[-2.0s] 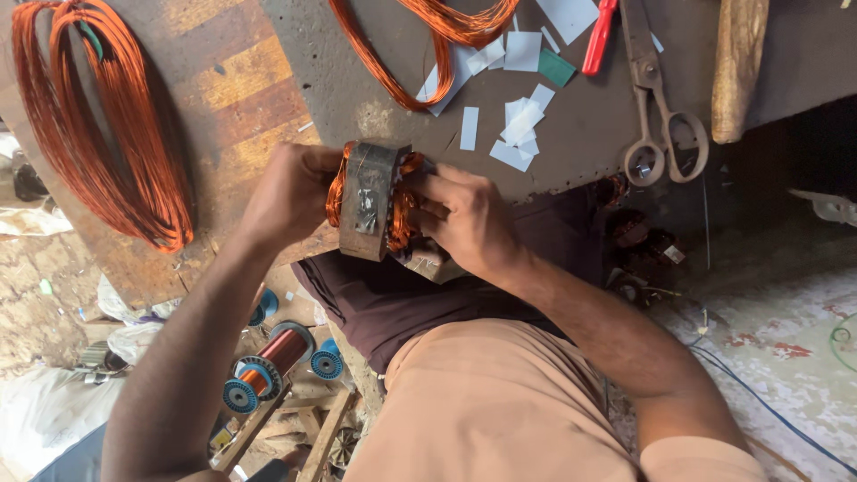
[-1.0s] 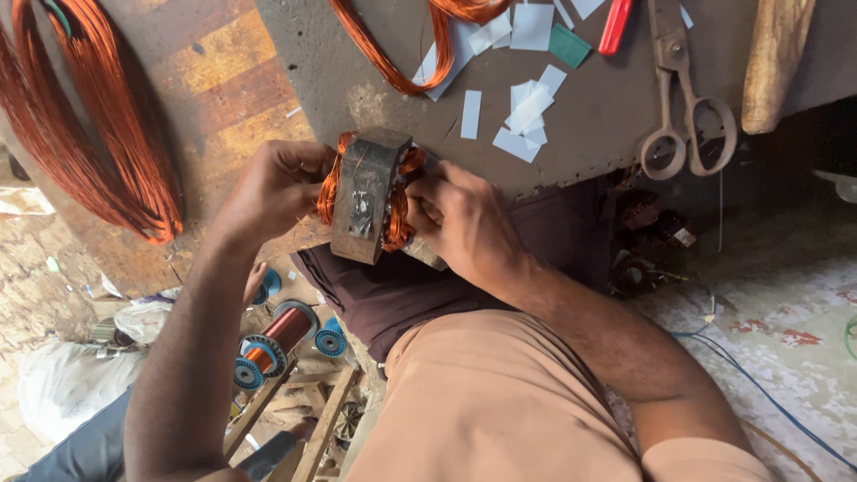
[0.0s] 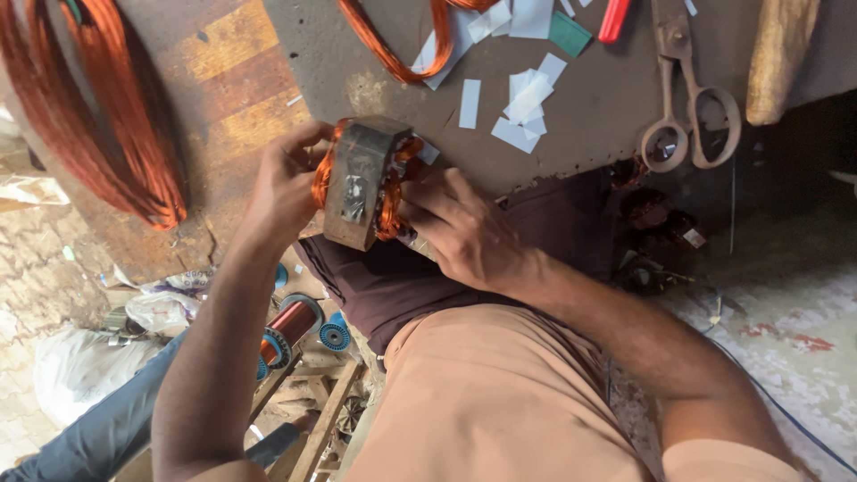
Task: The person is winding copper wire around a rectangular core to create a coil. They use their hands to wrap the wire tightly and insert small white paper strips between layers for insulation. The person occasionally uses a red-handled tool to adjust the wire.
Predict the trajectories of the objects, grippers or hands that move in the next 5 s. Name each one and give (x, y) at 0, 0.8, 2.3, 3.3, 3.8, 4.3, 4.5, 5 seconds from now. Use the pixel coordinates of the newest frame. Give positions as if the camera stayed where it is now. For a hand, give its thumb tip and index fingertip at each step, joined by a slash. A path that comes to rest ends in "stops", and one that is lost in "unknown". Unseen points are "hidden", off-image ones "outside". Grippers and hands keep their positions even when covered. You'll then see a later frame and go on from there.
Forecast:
metal stator core with copper windings: (360, 183) (375, 182) (377, 181) (366, 175) stops
left hand: (351, 156)/(355, 139) (351, 135)/(345, 130) (325, 178)/(355, 146) (352, 151)/(346, 137) (355, 148)/(358, 129) (360, 153)/(363, 130) (358, 158)/(364, 131) (364, 160)/(369, 134)
right hand: (418, 223)/(409, 213) (427, 200)/(431, 192) (411, 205)/(420, 192) (410, 209)/(411, 198) (410, 231)/(404, 219) (411, 230)/(405, 216) (413, 222)/(407, 212) (415, 218)/(409, 209)

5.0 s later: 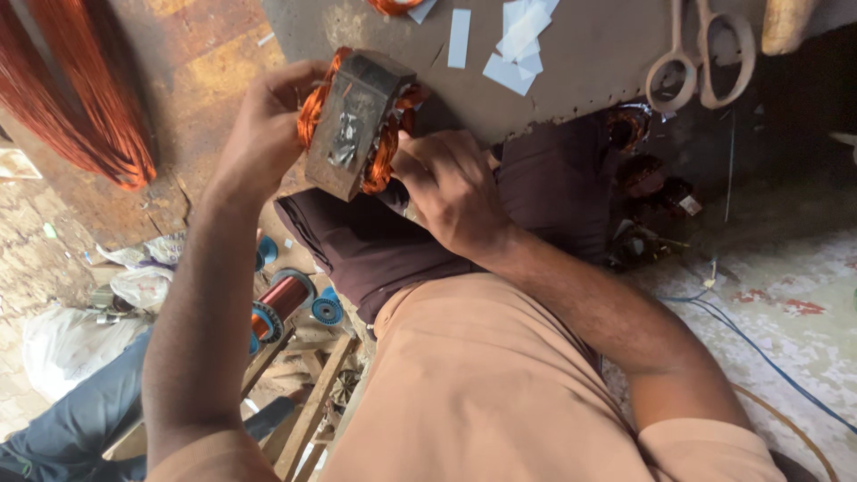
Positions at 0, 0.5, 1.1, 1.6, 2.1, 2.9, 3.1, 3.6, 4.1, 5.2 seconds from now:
small white paper strip: (508, 75) (508, 75) (508, 75) (508, 75) (508, 75) (506, 148) (428, 229) (425, 250) (405, 144) hidden
left hand: (348, 107)/(353, 79) (344, 98)/(352, 77) (345, 100)/(350, 79) (346, 95)/(350, 81) (351, 104)/(357, 59) (230, 119)/(234, 132) (403, 252)/(393, 220) (412, 254)/(415, 242) (189, 179)/(199, 182) (334, 122)/(341, 87)
right hand: (404, 169)/(398, 158) (402, 169)/(394, 156) (400, 166)/(395, 157) (399, 170)/(398, 161) (397, 166)/(396, 149) (516, 148)/(519, 141) (456, 233)/(455, 217) (430, 257)/(431, 244) (409, 158)/(416, 149) (399, 158)/(416, 164)

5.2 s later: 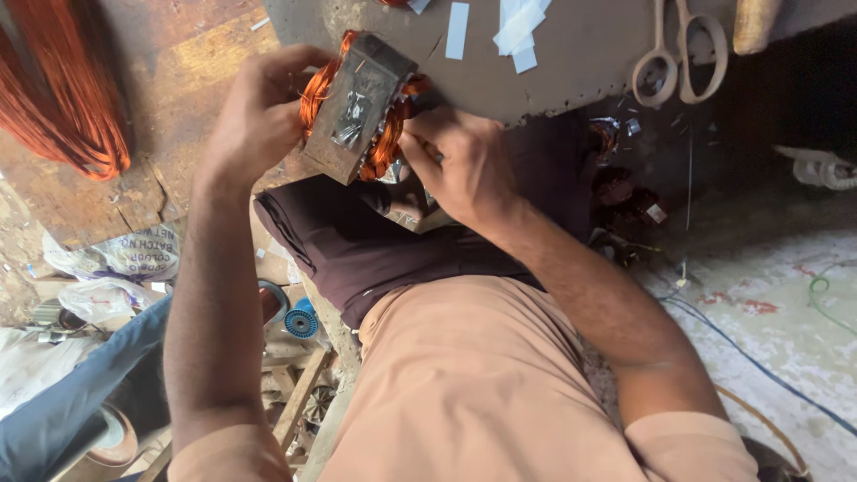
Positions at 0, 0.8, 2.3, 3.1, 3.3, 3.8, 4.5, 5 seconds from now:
metal stator core with copper windings: (359, 107) (359, 110) (348, 111) (364, 114) (375, 111) (391, 99) (370, 120) (356, 104)
left hand: (335, 99)/(343, 65) (347, 96)/(349, 80) (316, 84)/(314, 69) unknown
right hand: (401, 134)/(417, 142) (415, 143)/(398, 143) (416, 156)/(387, 135) (422, 158)/(417, 146) (393, 178)/(388, 159) (406, 175)/(393, 165) (443, 173)/(438, 102) (409, 172)/(395, 166)

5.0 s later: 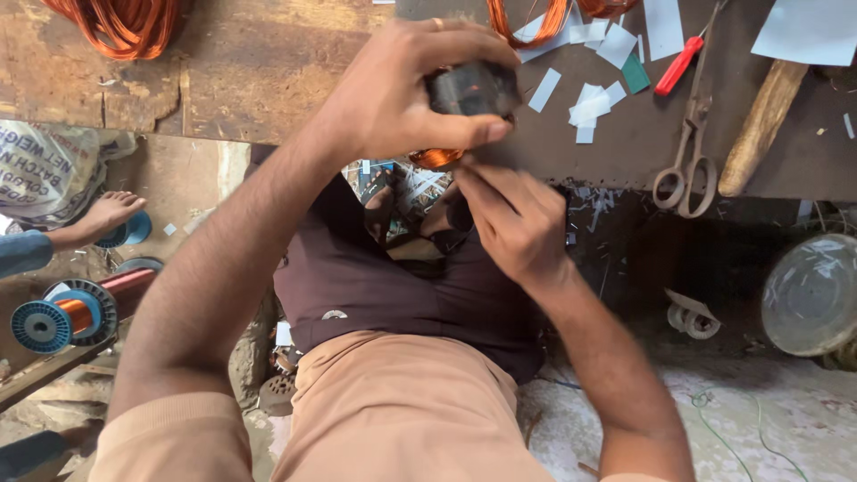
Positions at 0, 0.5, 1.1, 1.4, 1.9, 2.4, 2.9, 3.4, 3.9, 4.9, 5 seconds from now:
metal stator core with copper windings: (462, 104) (465, 110) (474, 110) (477, 114) (463, 102) (458, 129) (452, 138) (478, 122) (456, 182) (438, 122) (457, 116)
red-handled screwdriver: (683, 60) (683, 60) (683, 60) (683, 60) (683, 60) (683, 60) (683, 60) (683, 60) (683, 60) (623, 175) (544, 221)
left hand: (499, 132)/(506, 54) (501, 146)/(524, 83) (527, 150)/(531, 90) (526, 149)/(530, 88) (505, 152)/(504, 14) (450, 207)/(423, 103) (432, 205)/(413, 135) (433, 121)/(459, 4) (375, 121)/(388, 90) (451, 162)/(403, 29) (481, 177)/(434, 22)
right hand: (469, 182)/(465, 170) (458, 175)/(443, 162) (434, 169)/(443, 158) (457, 165)/(450, 155) (466, 185)/(474, 164) (449, 196)/(480, 150) (470, 207)/(509, 161) (614, 102)/(596, 17) (573, 185)/(524, 105) (611, 166)/(619, 135) (536, 218)/(546, 193)

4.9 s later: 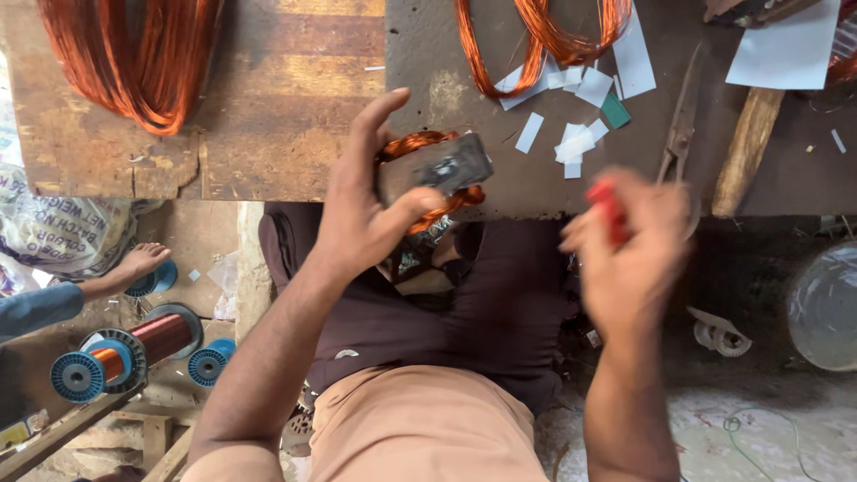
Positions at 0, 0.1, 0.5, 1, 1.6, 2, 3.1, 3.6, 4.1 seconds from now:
metal stator core with copper windings: (435, 174) (452, 169) (482, 159) (470, 152) (469, 154) (467, 154) (477, 149) (485, 163) (488, 154)
red-handled screwdriver: (608, 212) (539, 256) (502, 285) (478, 277) hidden hidden (483, 248) hidden hidden
left hand: (449, 211)/(400, 95) (476, 223)/(428, 89) (517, 185)/(478, 90) (498, 157)/(466, 82) (495, 151)/(479, 83) (492, 148)/(490, 112) (516, 134)/(500, 101) (526, 160)/(515, 126) (537, 135)/(522, 98)
right hand: (597, 203)/(602, 175) (531, 252)/(539, 229) (490, 279)/(511, 248) (464, 263)/(467, 236) (386, 269)/(405, 245) (373, 247)/(402, 259) (470, 313)/(487, 319) (427, 290)/(442, 271) (424, 274)/(463, 284)

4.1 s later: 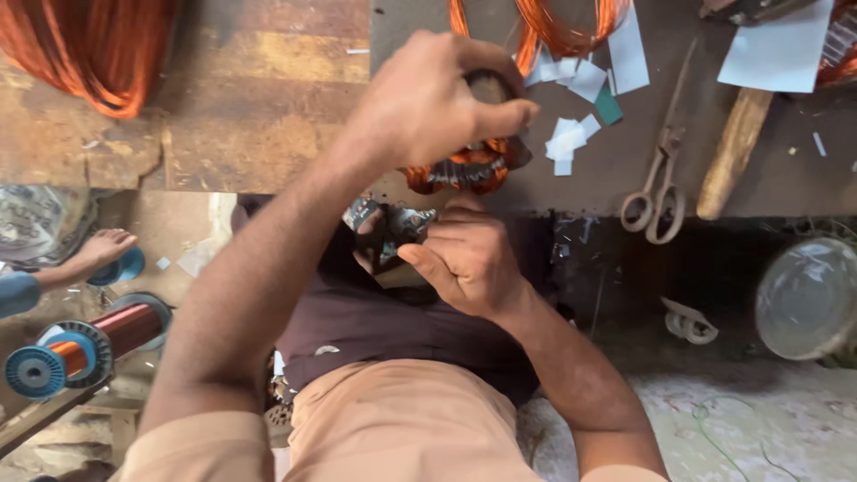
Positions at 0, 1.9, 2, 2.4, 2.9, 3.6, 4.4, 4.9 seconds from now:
metal stator core with copper windings: (475, 131) (428, 163) stops
loop of copper wire: (572, 27) hidden hidden (614, 47) (550, 262) (528, 291) (453, 304) (438, 280)
left hand: (526, 112)/(510, 75) (347, 92)/(341, 99) (342, 89)/(341, 96) (416, 44)/outside (493, 219)/(518, 197) (441, 271)/(481, 272) (364, 288)/(381, 287) (292, 244)/(314, 253)

